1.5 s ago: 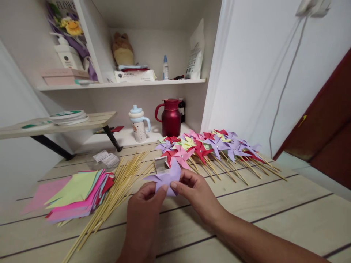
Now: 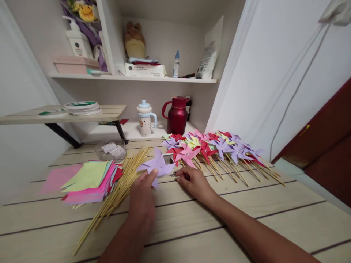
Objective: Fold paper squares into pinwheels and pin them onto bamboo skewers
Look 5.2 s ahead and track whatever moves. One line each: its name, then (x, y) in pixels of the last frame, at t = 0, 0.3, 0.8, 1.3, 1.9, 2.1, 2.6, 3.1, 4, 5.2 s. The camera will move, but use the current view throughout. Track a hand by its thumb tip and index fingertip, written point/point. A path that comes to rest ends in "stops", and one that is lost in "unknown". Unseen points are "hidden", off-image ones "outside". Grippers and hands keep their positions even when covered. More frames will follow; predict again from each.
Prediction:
small metal thumbtack: (174, 173) (174, 176) hidden hidden hidden hidden (174, 184) (174, 186) stops
left hand: (160, 168)/(159, 169) (159, 169)/(159, 169) (159, 170)/(159, 169) (161, 171)/(160, 171) (162, 172)/(160, 171) (162, 172)/(160, 172) (163, 172)/(161, 173) (163, 172)/(161, 174) (164, 172)/(163, 175) (164, 172)/(164, 172)
right hand: (178, 179)/(176, 177) (178, 179)/(172, 173) (178, 180)/(172, 176) (179, 182)/(173, 182) (178, 181)/(168, 180) (177, 182)/(169, 181) (177, 184)/(173, 183) (176, 186)/(173, 184) (175, 190)/(171, 186) (175, 187)/(173, 187)

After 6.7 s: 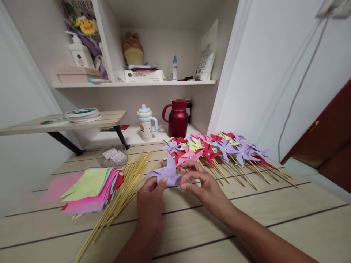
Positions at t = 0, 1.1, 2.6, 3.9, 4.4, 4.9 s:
purple paper pinwheel: (167, 175) (175, 176) (175, 175) (175, 177) (171, 177) (158, 174)
small metal thumbtack: (180, 186) (180, 186) (180, 184) (182, 183) (181, 182) (179, 200)
left hand: (168, 178)/(167, 180) (177, 183)/(177, 186) (176, 182)/(172, 180) (179, 183)/(174, 181) (172, 183)/(169, 186) (158, 178)/(154, 186)
right hand: (180, 185)/(181, 187) (180, 185)/(181, 189) (181, 184)/(181, 187) (182, 184)/(184, 188) (181, 182)/(183, 187) (182, 198)/(180, 202)

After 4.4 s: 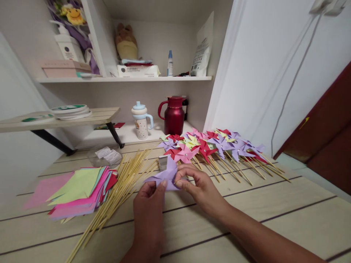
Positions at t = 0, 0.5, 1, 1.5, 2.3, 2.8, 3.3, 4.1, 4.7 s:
purple paper pinwheel: (166, 176) (153, 173) (152, 172) (152, 173) (154, 173) stops
small metal thumbtack: (175, 182) (173, 201) (188, 219) (208, 244) (208, 244) (208, 244) (208, 244) (208, 244) hidden
left hand: (167, 182)/(164, 185) (153, 177)/(149, 186) (155, 177)/(150, 184) (154, 177)/(149, 185) (157, 178)/(152, 186) (156, 177)/(151, 183) (157, 177)/(152, 181) stops
right hand: (176, 181)/(178, 186) (178, 197)/(175, 202) (181, 206)/(176, 212) (176, 210)/(173, 210) (184, 223)/(185, 221) (182, 205)/(181, 210) (181, 201)/(183, 199) (207, 237)/(199, 238) (214, 254)/(214, 252)

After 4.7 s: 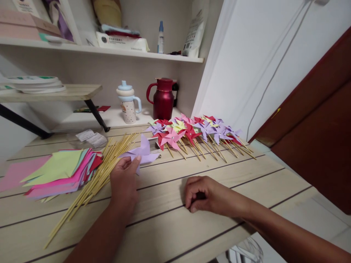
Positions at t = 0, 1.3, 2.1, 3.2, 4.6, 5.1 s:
small metal thumbtack: hidden hidden (166, 176) hidden (146, 154) (146, 153)
right hand: (189, 213)/(189, 212) (178, 194)/(179, 197) (168, 181)/(164, 174) (169, 176)/(165, 180) (150, 155)/(152, 154) (151, 155)/(152, 155)

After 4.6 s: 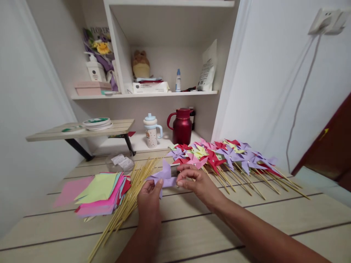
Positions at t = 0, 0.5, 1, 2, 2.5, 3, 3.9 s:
purple paper pinwheel: (164, 178) (169, 178) (174, 178) (176, 180) (176, 179) (180, 180) (181, 186)
left hand: (164, 180)/(162, 182) (169, 181)/(168, 183) (174, 184)/(173, 185) (176, 184)/(174, 185) (177, 185)/(175, 186) (177, 187)/(175, 190) (179, 187)/(177, 189)
right hand: (177, 183)/(178, 182) (178, 183)/(179, 183) (178, 188)/(179, 188) (181, 186)/(182, 189) (181, 186)/(182, 188) (182, 185)/(186, 182) (182, 185)/(184, 188)

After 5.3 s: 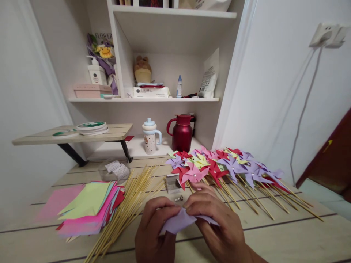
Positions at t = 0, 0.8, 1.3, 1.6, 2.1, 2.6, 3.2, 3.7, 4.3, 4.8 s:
purple paper pinwheel: (184, 218) (185, 200) (185, 201) (187, 201) (187, 201) (185, 217) (184, 212) (185, 202) (185, 218) (186, 220)
left hand: (173, 216)/(180, 213) (176, 201)/(179, 202) (179, 204)/(178, 204) (177, 206)/(178, 209) (175, 209)/(178, 207) (175, 216)/(178, 202) (175, 212)/(180, 207) (179, 207)/(180, 205) (174, 218)/(183, 213) (173, 218)/(184, 215)
right hand: (196, 212)/(189, 216) (186, 200)/(187, 202) (187, 200)/(189, 203) (188, 202)/(189, 204) (186, 201)/(185, 186) (197, 209)/(191, 213) (191, 206)/(191, 207) (187, 201)/(187, 201) (199, 213)/(191, 217) (197, 211)/(194, 215)

